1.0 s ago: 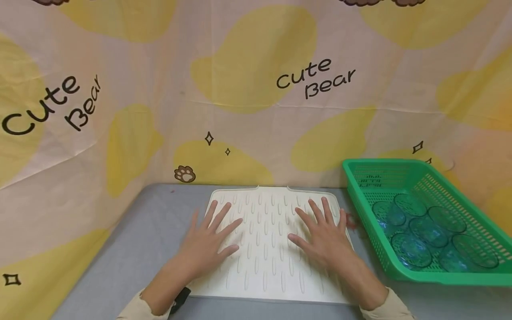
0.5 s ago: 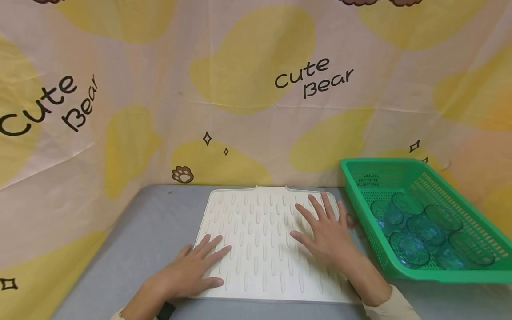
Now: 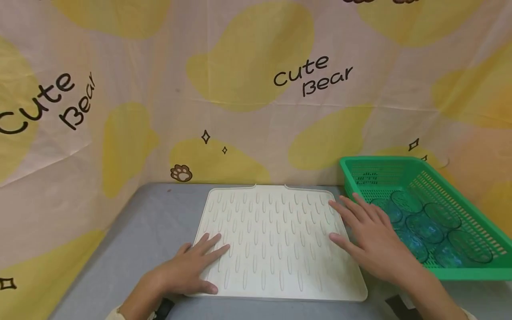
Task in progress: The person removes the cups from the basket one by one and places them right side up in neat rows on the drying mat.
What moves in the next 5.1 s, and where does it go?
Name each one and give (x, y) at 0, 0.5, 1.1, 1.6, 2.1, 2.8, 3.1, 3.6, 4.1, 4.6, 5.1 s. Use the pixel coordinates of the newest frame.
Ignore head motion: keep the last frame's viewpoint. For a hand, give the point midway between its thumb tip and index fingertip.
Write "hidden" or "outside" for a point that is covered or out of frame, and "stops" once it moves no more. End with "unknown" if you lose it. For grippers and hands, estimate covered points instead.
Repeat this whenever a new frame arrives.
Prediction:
clear blue glass cup: (411, 246) (411, 246) (411, 246) (411, 237) (411, 226) (399, 224) (393, 222) (353, 221) (296, 218) (263, 213) (247, 209)
right hand: (327, 220) (394, 231) (405, 245) (405, 236) (406, 215) (402, 212) (393, 215) (349, 215) (290, 213) (257, 208) (242, 204)

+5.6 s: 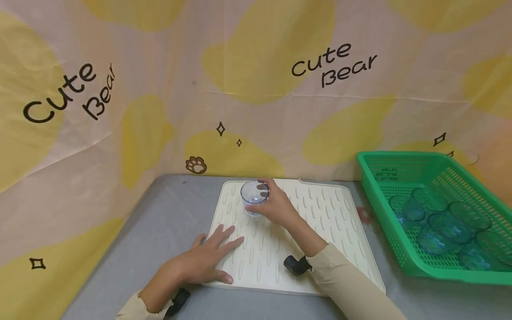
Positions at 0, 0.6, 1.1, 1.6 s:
right hand: (249, 194) (244, 193) (267, 203) (339, 218)

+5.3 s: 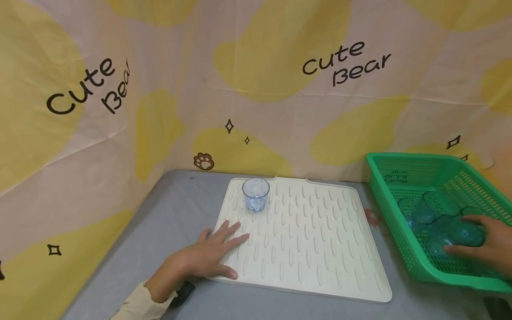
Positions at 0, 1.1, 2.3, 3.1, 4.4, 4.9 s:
clear blue glass cup: (455, 237) (462, 222) (447, 217) (438, 219) (411, 224) (394, 228)
right hand: (454, 231) (460, 212) (442, 208) (432, 211) (406, 220) (389, 223)

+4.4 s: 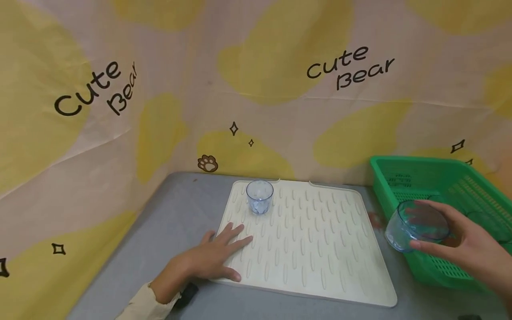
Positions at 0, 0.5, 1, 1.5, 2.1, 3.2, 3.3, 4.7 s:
clear blue glass cup: (416, 226) (398, 230) (364, 231) (334, 213) (306, 203) (290, 200) stops
right hand: (411, 223) (393, 226) (356, 224) (326, 210) (300, 199) (285, 196) (284, 196) (296, 185)

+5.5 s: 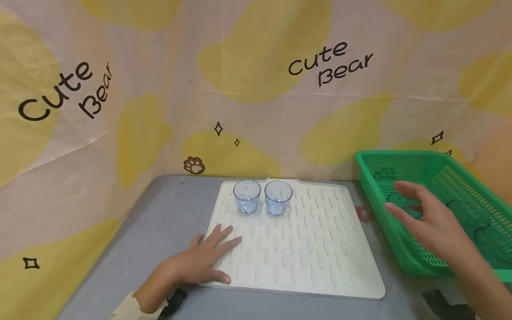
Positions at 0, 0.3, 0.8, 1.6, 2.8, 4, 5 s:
clear blue glass cup: (405, 206) (405, 206) (405, 206) (409, 216) (412, 209) (419, 200) (372, 205)
right hand: (386, 194) (402, 201) (403, 208) (410, 216) (412, 209) (416, 195) (368, 202)

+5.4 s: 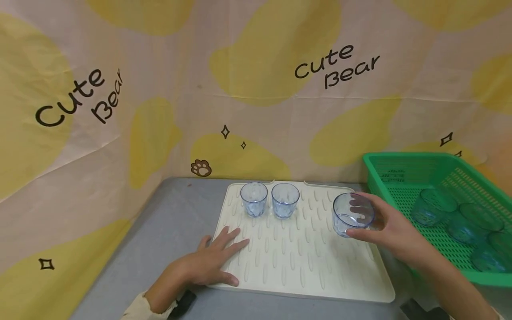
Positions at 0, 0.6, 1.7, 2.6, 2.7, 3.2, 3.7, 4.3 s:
clear blue glass cup: (353, 214) (335, 219) (319, 200) (316, 202) stops
right hand: (349, 210) (329, 215) (314, 193) (311, 198) unknown

